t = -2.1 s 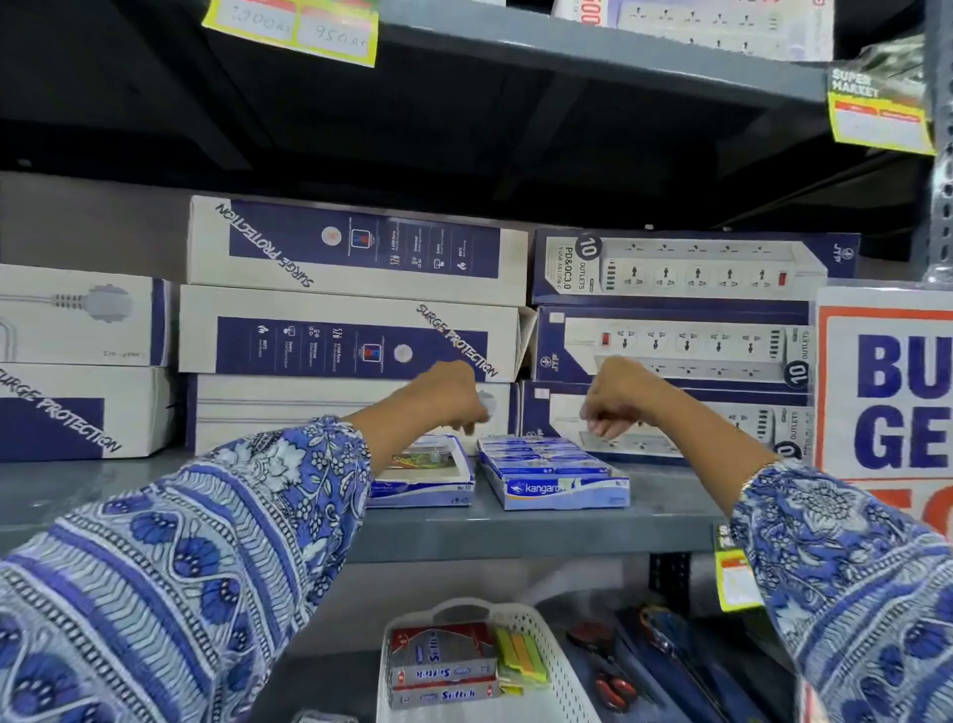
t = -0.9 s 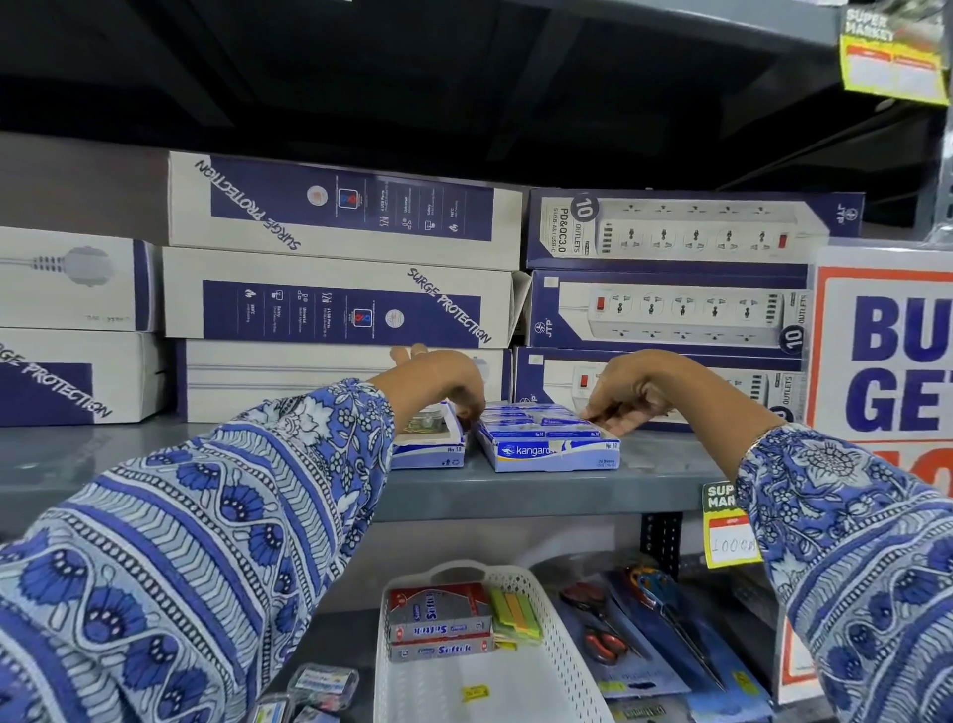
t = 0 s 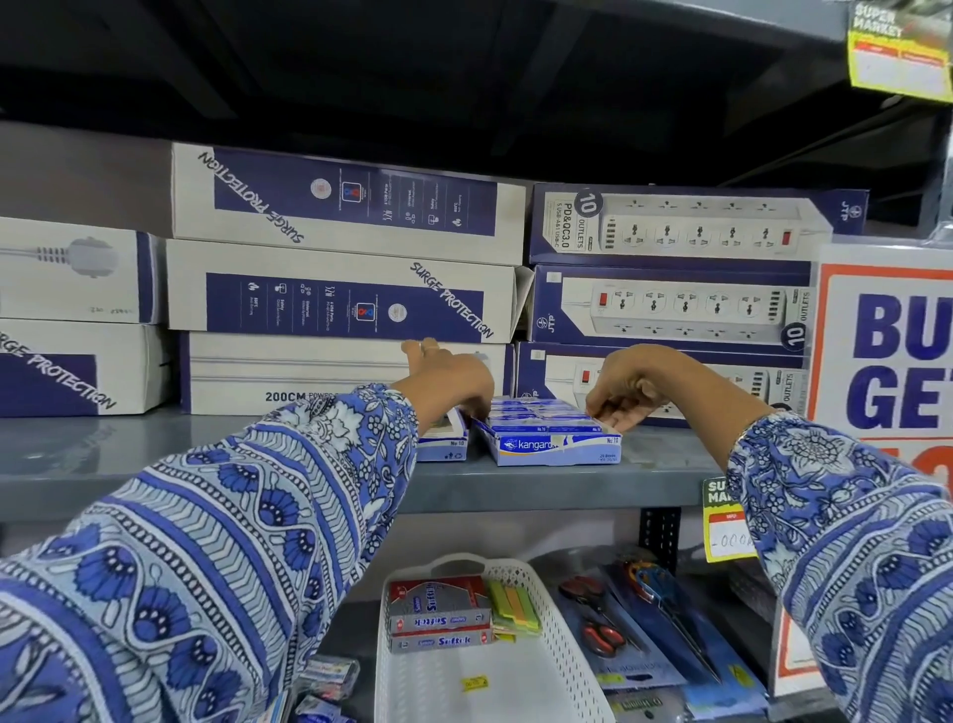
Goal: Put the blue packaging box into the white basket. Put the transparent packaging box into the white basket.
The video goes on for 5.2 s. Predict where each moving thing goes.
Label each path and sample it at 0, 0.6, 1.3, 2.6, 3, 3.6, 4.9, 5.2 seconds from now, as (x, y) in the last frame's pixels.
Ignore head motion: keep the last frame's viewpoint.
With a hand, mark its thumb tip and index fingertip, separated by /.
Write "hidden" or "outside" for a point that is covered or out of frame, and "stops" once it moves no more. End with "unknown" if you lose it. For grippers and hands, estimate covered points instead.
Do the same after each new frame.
blue carton of staple boxes: (546, 431) (590, 425) outside (531, 714) (531, 712) (521, 684) stops
open blue and white cardboard tray: (442, 437) (442, 437) (442, 437) (442, 437) (442, 437) (442, 437) (419, 416) (421, 471)
left hand: (479, 412)/(464, 378) (511, 394)/(499, 379) (560, 713)/(531, 679) (478, 686)/(483, 703) (485, 682)/(481, 704) (503, 645)/(501, 624) (356, 381)/(324, 395) (348, 411)/(300, 431)
right hand: (591, 415)/(601, 421) (637, 401)/(651, 402) outside (559, 655)/(552, 643) (565, 659)/(553, 644) (512, 602)/(496, 614) (465, 395)/(474, 399) (480, 430)/(488, 439)

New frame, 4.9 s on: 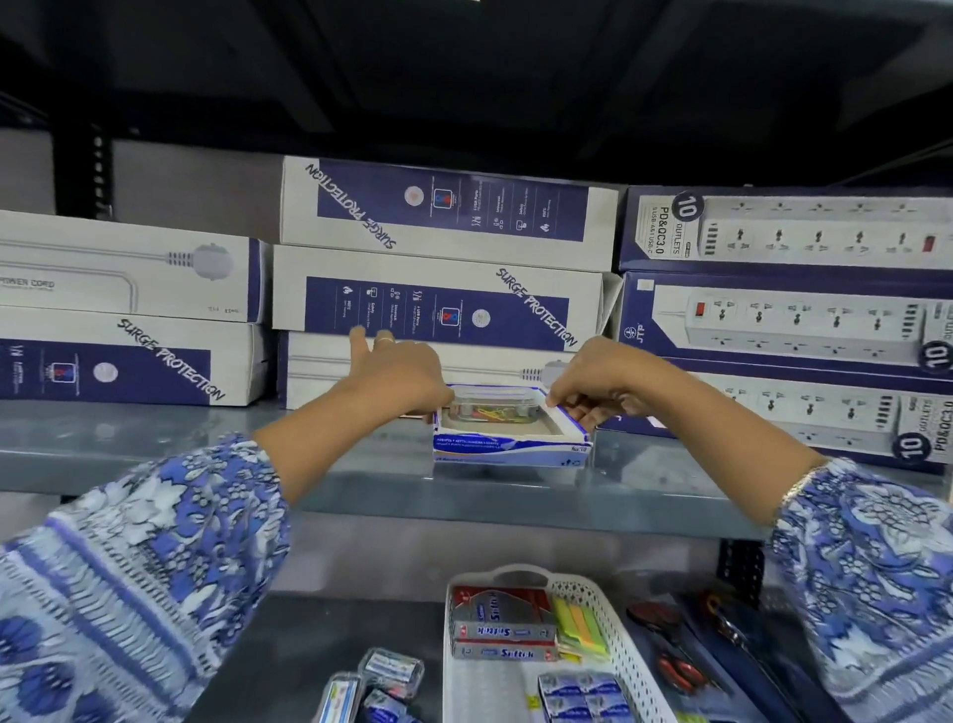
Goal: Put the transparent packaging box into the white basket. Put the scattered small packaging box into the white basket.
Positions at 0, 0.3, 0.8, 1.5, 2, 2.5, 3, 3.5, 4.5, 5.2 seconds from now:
open blue and white cardboard tray: (509, 425) (528, 484) outside (519, 710) outside outside outside outside outside outside
left hand: (442, 385)/(412, 397) (448, 416)/(400, 433) (480, 677)/(431, 709) (477, 667)/(461, 634) (473, 678)/(451, 664) (464, 681)/(447, 663) (468, 684)/(449, 673) (483, 676)/(447, 641) outside outside
right hand: (551, 405)/(563, 410) (579, 444)/(591, 455) outside (557, 679)/(558, 690) (547, 690)/(541, 680) (561, 689)/(549, 678) (562, 695)/(551, 684) (551, 691)/(546, 691) (401, 722)/(391, 714) outside/(388, 722)

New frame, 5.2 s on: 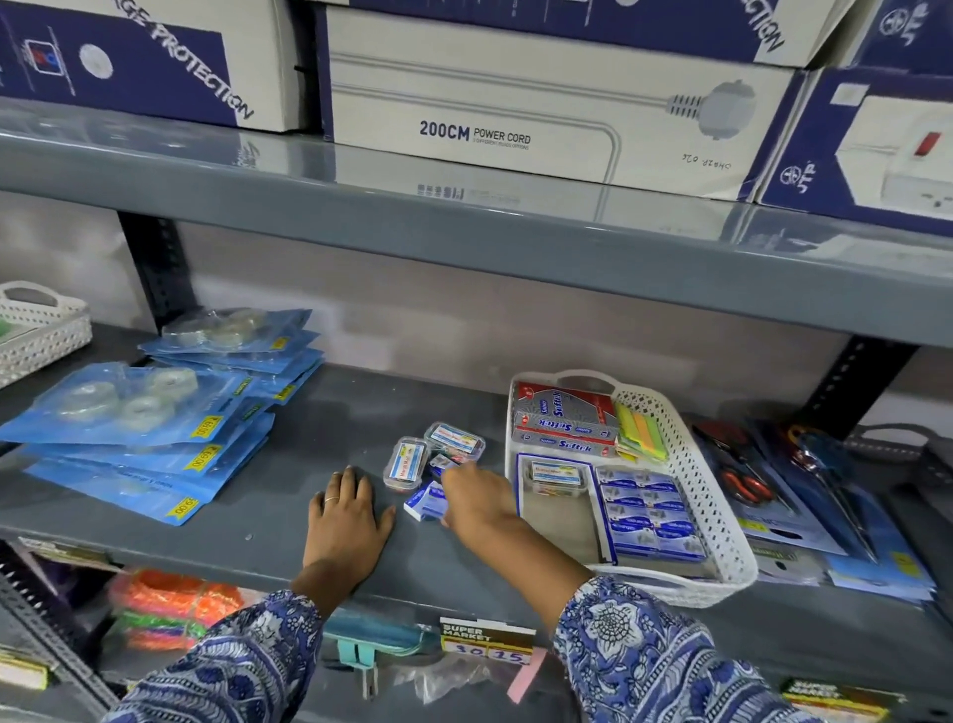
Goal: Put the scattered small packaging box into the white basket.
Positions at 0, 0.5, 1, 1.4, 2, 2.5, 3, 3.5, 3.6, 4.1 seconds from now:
small blue staple box: (450, 516) (642, 512) (644, 553) (635, 552) (635, 546) stops
small blue staple box: (462, 496) (462, 496) (462, 496) (462, 496) (462, 496) (453, 499) (476, 456) (639, 531) (641, 539) (634, 554)
right hand: (458, 498)/(454, 480) (645, 535)/(638, 509) (659, 564)/(643, 546) (650, 559)/(633, 556) (480, 475)/(459, 466) (465, 491)/(446, 471) (479, 473)/(475, 459) (642, 552)/(637, 531) (643, 561)/(638, 538) (644, 560)/(634, 551)

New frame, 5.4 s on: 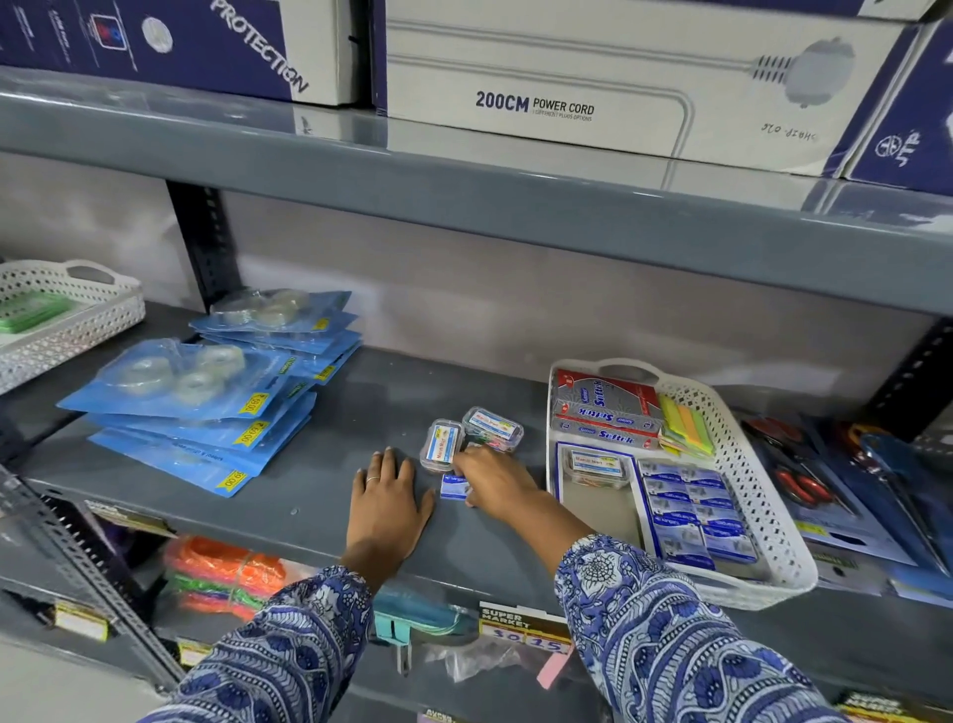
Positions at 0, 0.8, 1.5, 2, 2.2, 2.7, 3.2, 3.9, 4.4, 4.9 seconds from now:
small blue staple box: (456, 486) (725, 539) (735, 562) (725, 558) (724, 557) (727, 551) stops
small blue staple box: (483, 456) (483, 456) (483, 456) (483, 456) (483, 456) (483, 456) (471, 459) (662, 454) (728, 502) (722, 544)
right hand: (478, 489)/(465, 465) (747, 555)/(721, 529) (762, 571)/(744, 563) (771, 560)/(753, 577) (771, 563)/(755, 588) (526, 447)/(512, 439) (476, 454)/(474, 438) (671, 477)/(665, 446) (732, 527)/(721, 494) (748, 558)/(716, 538)

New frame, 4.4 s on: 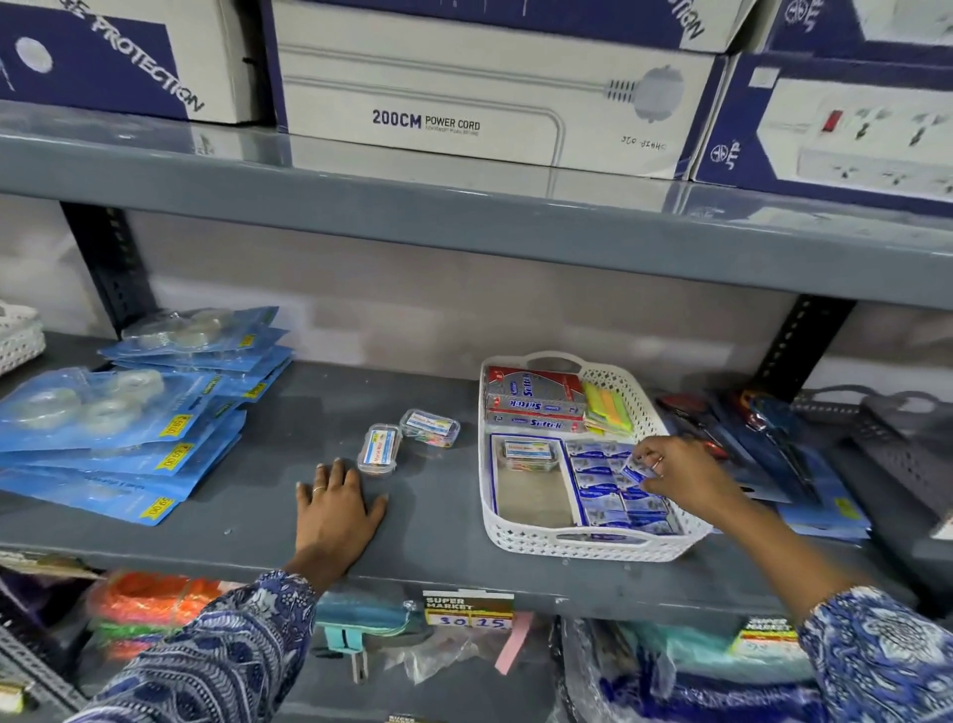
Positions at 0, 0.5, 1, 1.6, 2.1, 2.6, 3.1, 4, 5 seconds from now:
small blue staple box: (640, 468) (639, 507) (648, 520) (650, 521) (651, 521) (651, 521) hidden hidden hidden
clear plastic case of clips: (380, 449) (380, 449) (380, 449) (380, 449) (374, 447) (377, 443) (479, 406) (526, 479) (522, 465)
left hand: (381, 492)/(352, 466) (382, 494)/(354, 477) (382, 493)/(355, 477) (382, 491)/(352, 470) (384, 488)/(356, 464) (386, 486)/(354, 462) (389, 489)/(365, 464) (447, 494)/(428, 461) (450, 491)/(428, 464)
right hand: (644, 490)/(634, 462) (660, 515)/(634, 502) (661, 529)/(650, 520) (489, 431)/(480, 434) (368, 438)/(390, 425) (363, 442)/(404, 410) (477, 427)/(500, 397) (536, 500)/(524, 461) (426, 438)/(431, 414)

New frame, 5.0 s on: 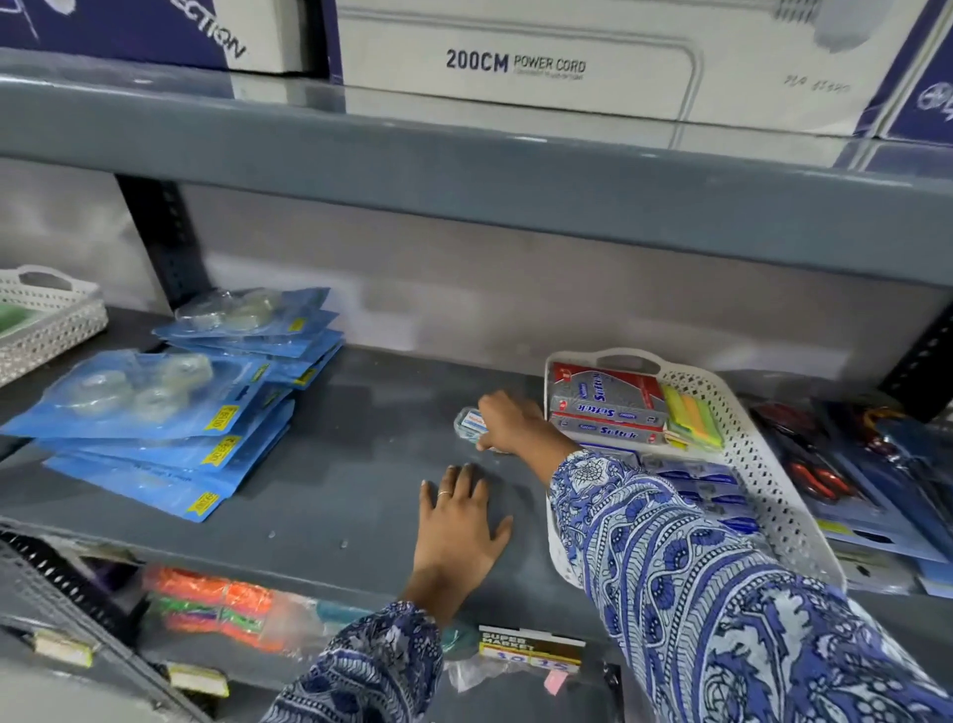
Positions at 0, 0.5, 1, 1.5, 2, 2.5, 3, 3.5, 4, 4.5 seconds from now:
open blue and white cardboard tray: (603, 507) (603, 507) (603, 507) (603, 507) (603, 507) (603, 503) (598, 479) stops
clear plastic case of clips: (476, 428) (492, 395) (618, 530) (608, 538) (610, 542) (609, 539) (607, 510) stops
right hand: (483, 443)/(488, 415) (503, 412)/(507, 385) (627, 548)/(608, 500) (617, 557)/(595, 508) (615, 557)/(605, 525) (618, 557)/(610, 541) (600, 528)/(601, 510) (727, 563)/(715, 564) (711, 557)/(711, 538) (705, 545)/(706, 525)

